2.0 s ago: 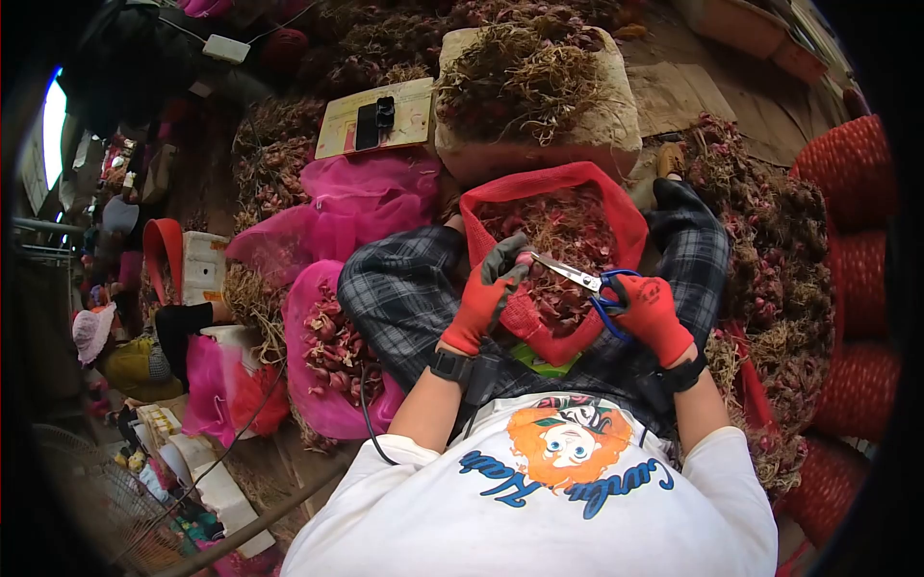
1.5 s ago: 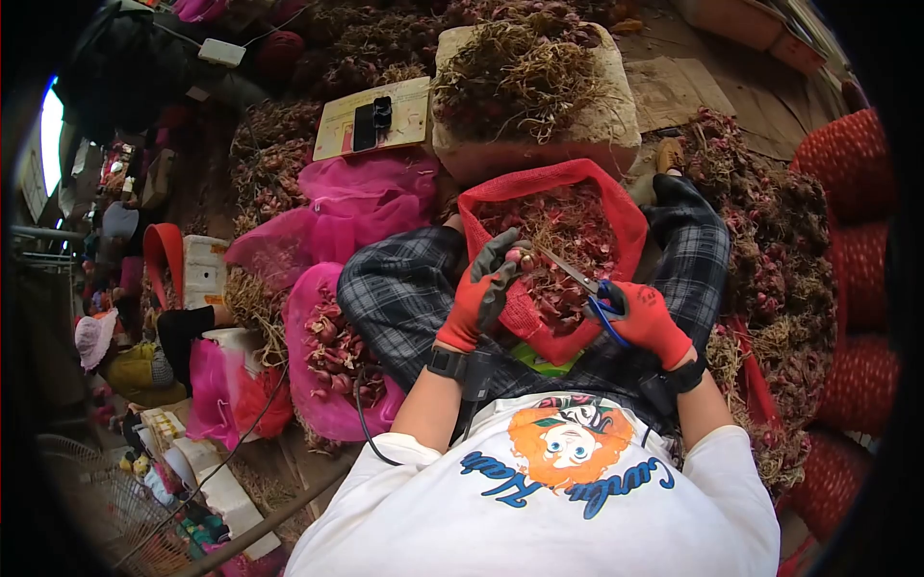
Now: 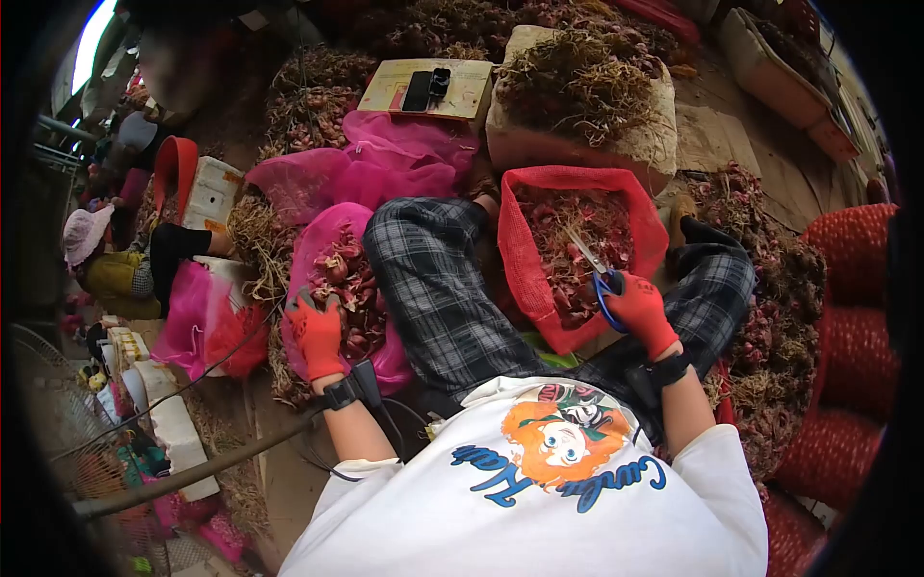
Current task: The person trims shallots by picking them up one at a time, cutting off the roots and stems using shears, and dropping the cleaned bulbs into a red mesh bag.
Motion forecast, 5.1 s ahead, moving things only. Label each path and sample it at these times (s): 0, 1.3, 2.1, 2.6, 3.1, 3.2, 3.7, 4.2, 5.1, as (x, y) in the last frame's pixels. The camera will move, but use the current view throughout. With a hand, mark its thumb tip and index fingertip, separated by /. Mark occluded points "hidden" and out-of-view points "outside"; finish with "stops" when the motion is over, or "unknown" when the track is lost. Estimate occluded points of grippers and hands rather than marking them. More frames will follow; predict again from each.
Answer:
blue-handled shears: (601, 270) (689, 186) (704, 152) (700, 143) (635, 123) (634, 128) (665, 129) (641, 131) (629, 128)
large bunch of shallots with dry stems: (577, 87) (577, 87) (592, 82) (606, 89) (582, 88) (603, 85) (598, 85) (600, 84) (590, 82)
left hand: (318, 290)/(310, 288) (587, 129)/(575, 113) (591, 80)/(598, 90) (606, 98)/(611, 98) (547, 82)/(547, 85) (562, 60)/(560, 62) (600, 89)/(599, 77) (607, 90)/(608, 84) (592, 98)/(597, 89)
right hand: (599, 292)/(611, 279) (695, 198)/(681, 199) (700, 170)/(692, 172) (696, 157)/(688, 157) (637, 137)/(639, 136) (636, 148)/(645, 142) (659, 136)/(665, 140) (639, 134)/(634, 152) (632, 137)/(626, 154)

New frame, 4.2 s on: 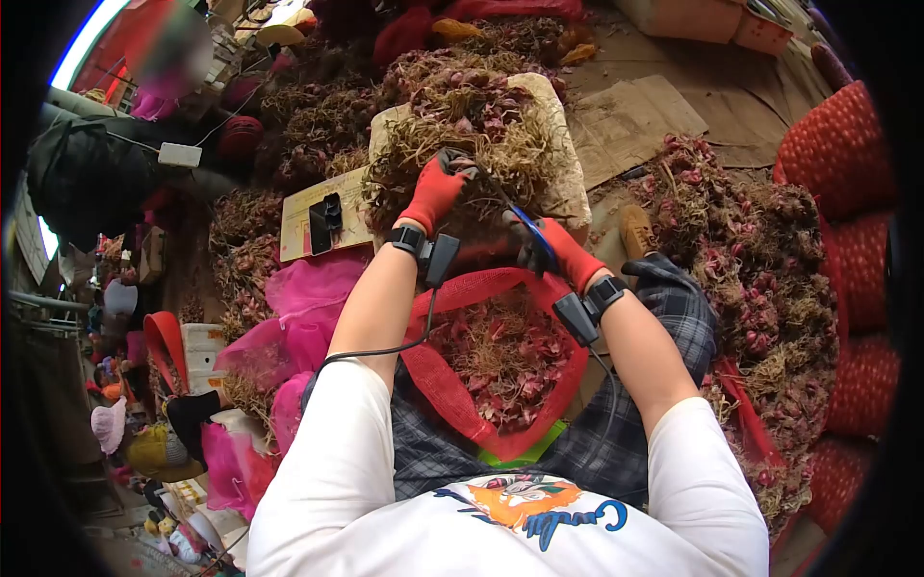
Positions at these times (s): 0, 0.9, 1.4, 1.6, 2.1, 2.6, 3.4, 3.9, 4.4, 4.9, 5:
blue-handled shears: (515, 212) (502, 214) (503, 194) (501, 211) (483, 302) (523, 349) (498, 370) (510, 363) (532, 383) (515, 411) (510, 414)
small cluster of shallots: hidden (456, 192) (433, 215) (413, 223) (467, 338) (488, 399) (474, 385) (472, 396) (457, 372) (453, 372) (451, 380)
left hand: (466, 172)/(467, 161) (450, 196)/(452, 181) (433, 219)/(426, 207) (408, 226)/(412, 216) (466, 347)/(472, 330) (468, 395)/(480, 392) (457, 390)/(477, 385) (455, 400)/(479, 385) (458, 382)/(449, 358) (451, 382)/(448, 364) (449, 383)/(448, 370)
right hand: (513, 219)/(517, 240) (507, 224)/(509, 246) (503, 202)/(513, 224) (499, 225)/(511, 242) (472, 340)/(473, 320) (503, 379)/(499, 360) (488, 390)/(490, 375) (493, 391)/(490, 379) (533, 401)/(552, 378) (511, 435)/(533, 421) (507, 437)/(527, 425)

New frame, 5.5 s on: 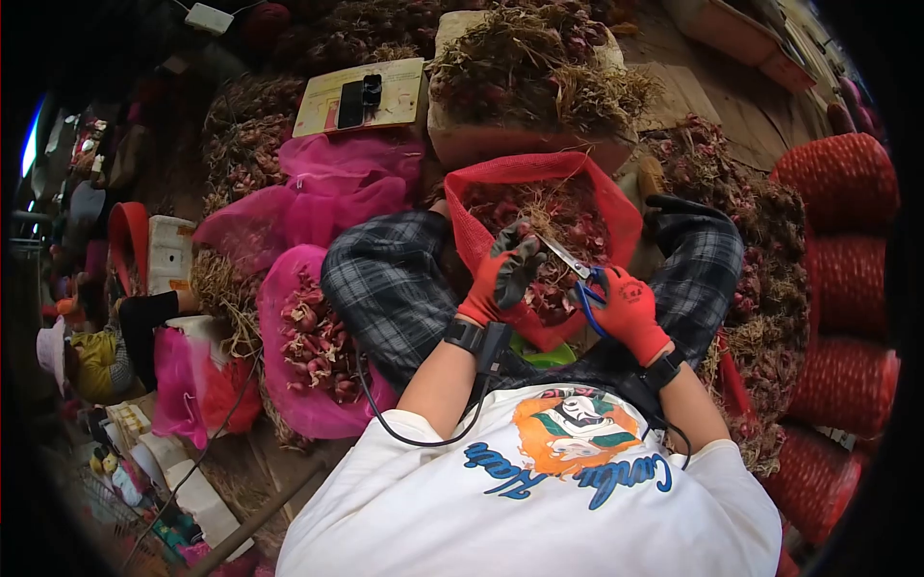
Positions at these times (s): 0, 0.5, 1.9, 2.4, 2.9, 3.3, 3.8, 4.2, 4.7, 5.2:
left hand: (523, 244)/(525, 228) (534, 250)/(533, 225) (507, 230)/(521, 252) (503, 227)/(512, 237) (505, 231)/(523, 239) (511, 236)/(524, 241) (501, 227)/(514, 230) (507, 228)/(520, 234) (515, 233)/(527, 243) (501, 228)/(521, 234)
right hand: (581, 296)/(601, 277) (590, 303)/(604, 284) (584, 301)/(602, 287) (587, 308)/(580, 308) (573, 309)/(595, 284) (575, 304)/(596, 287) (574, 302)/(586, 283) (586, 303)/(605, 285) (596, 311)/(611, 290) (587, 307)/(603, 296)

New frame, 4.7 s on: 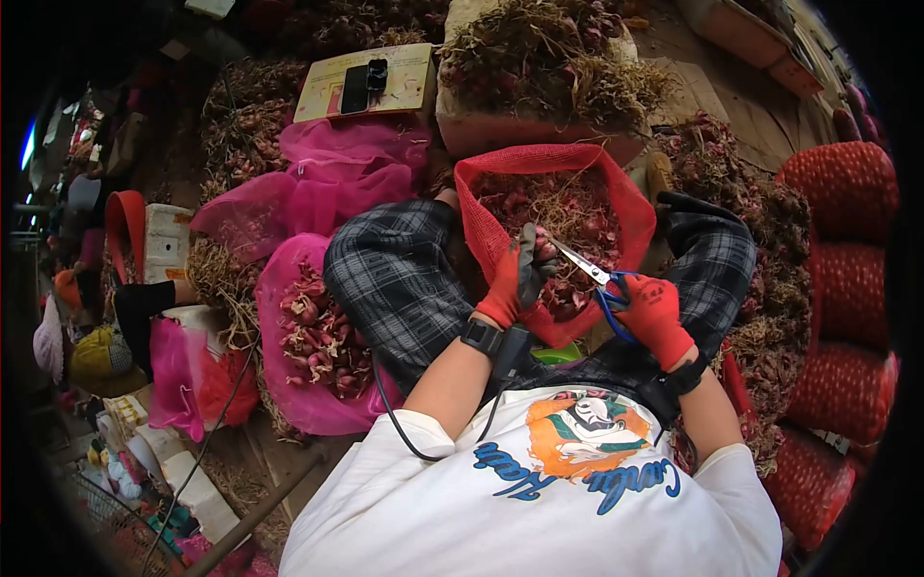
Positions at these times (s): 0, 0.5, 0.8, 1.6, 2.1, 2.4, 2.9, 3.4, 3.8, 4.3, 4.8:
blue-handled shears: (599, 277) (606, 279) (599, 283) (600, 279) (603, 270) (605, 276) (593, 234) (606, 241) (610, 239) (610, 237) (617, 229)
small cluster of shallots: (541, 244) (540, 238) (539, 236) (544, 233) (539, 244) (539, 242) (559, 261) (562, 266) (566, 268) (568, 274) (571, 253)
left hand: (530, 226)/(541, 237) (516, 221)/(536, 227) (518, 222)/(536, 226) (528, 218)/(546, 223) (528, 227)/(544, 237) (535, 234)/(548, 229) (544, 255)/(550, 246) (551, 259)/(559, 254) (546, 256)/(555, 250) (546, 260)/(549, 251) (560, 261)/(563, 236)
right hand: (610, 309)/(625, 288) (603, 305)/(618, 294) (599, 310)/(611, 298) (596, 300)/(611, 293) (612, 303)/(627, 273) (614, 303)/(625, 278) (582, 270)/(576, 261) (587, 274)/(581, 265) (591, 273)/(581, 270) (586, 276)/(583, 277) (592, 260)/(585, 252)

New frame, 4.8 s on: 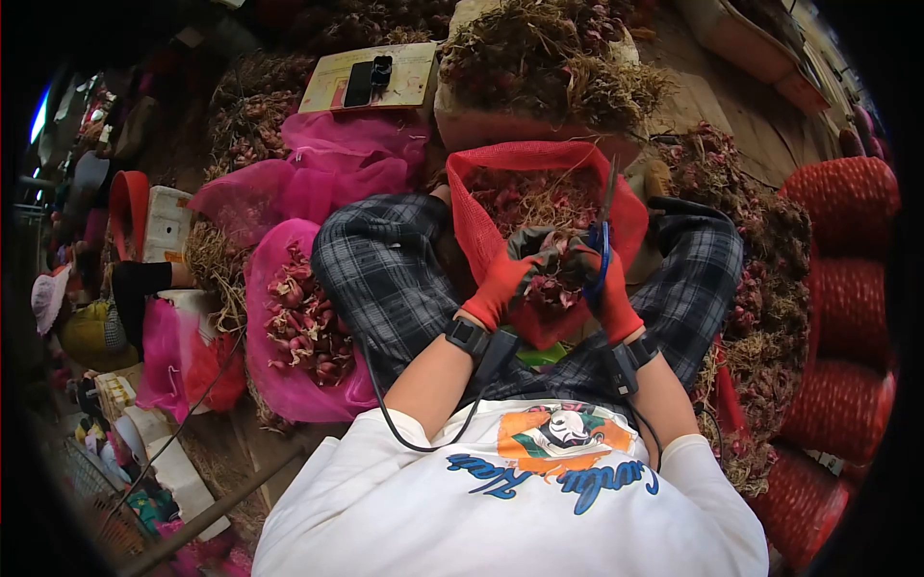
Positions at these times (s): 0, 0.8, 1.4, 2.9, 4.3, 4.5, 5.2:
blue-handled shears: (605, 225) (578, 237) (607, 231) (600, 229) (594, 227) (600, 224) (611, 216)
small cluster of shallots: (557, 248) (549, 266) (530, 261) (535, 244) (552, 259) (549, 257) (532, 236)
left hand: (545, 255)/(550, 231) (529, 260)/(523, 246) (516, 240)/(528, 233) (525, 242)/(537, 226) (536, 244)/(547, 234) (548, 256)/(553, 236) (518, 224)/(532, 210)
right hand: (579, 255)/(572, 248) (558, 269)/(558, 252) (579, 256)/(575, 240) (583, 256)/(583, 241) (568, 260)/(568, 247) (573, 256)/(570, 243) (587, 243)/(579, 230)

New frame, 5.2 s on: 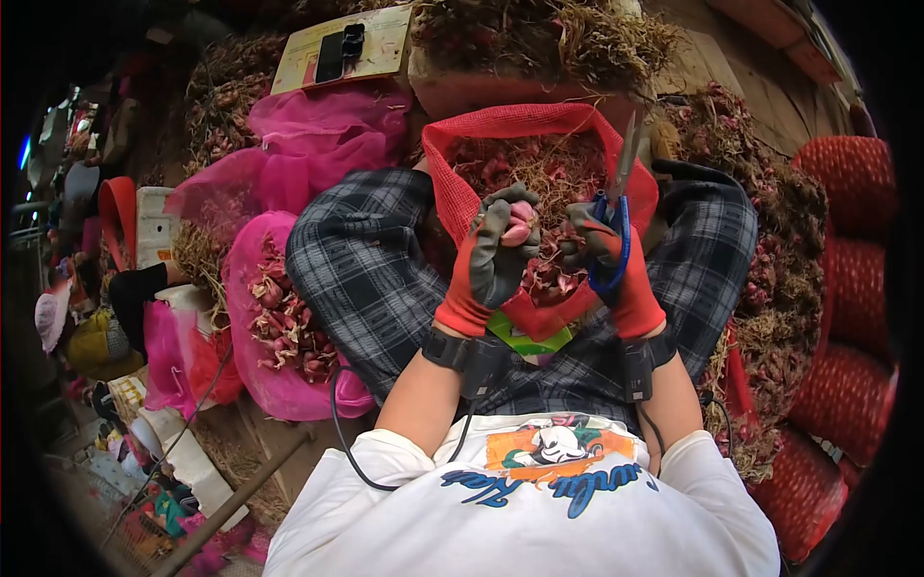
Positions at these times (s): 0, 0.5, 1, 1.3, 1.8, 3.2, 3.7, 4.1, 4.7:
blue-handled shears: (615, 196) (605, 198) (602, 200) (555, 223) (574, 220) (596, 207) (607, 197) (567, 212) (590, 206)
small cluster of shallots: (518, 224) (554, 238) (548, 243) (541, 249) (552, 258) (545, 247) (545, 239) (541, 246) (549, 253)
left hand: (500, 211)/(518, 191) (536, 226)/(546, 230) (526, 224)/(543, 237) (522, 225)/(534, 237) (531, 247)/(524, 228) (528, 233)/(541, 241) (525, 231)/(531, 218) (534, 256)/(538, 237) (528, 239)/(540, 236)
right hand: (586, 230)/(576, 212) (583, 234)/(570, 226) (574, 234)/(567, 220) (550, 254)/(551, 227) (565, 250)/(563, 235) (575, 246)/(565, 227) (578, 229)/(577, 203) (561, 244)/(562, 219) (560, 247)/(560, 225)

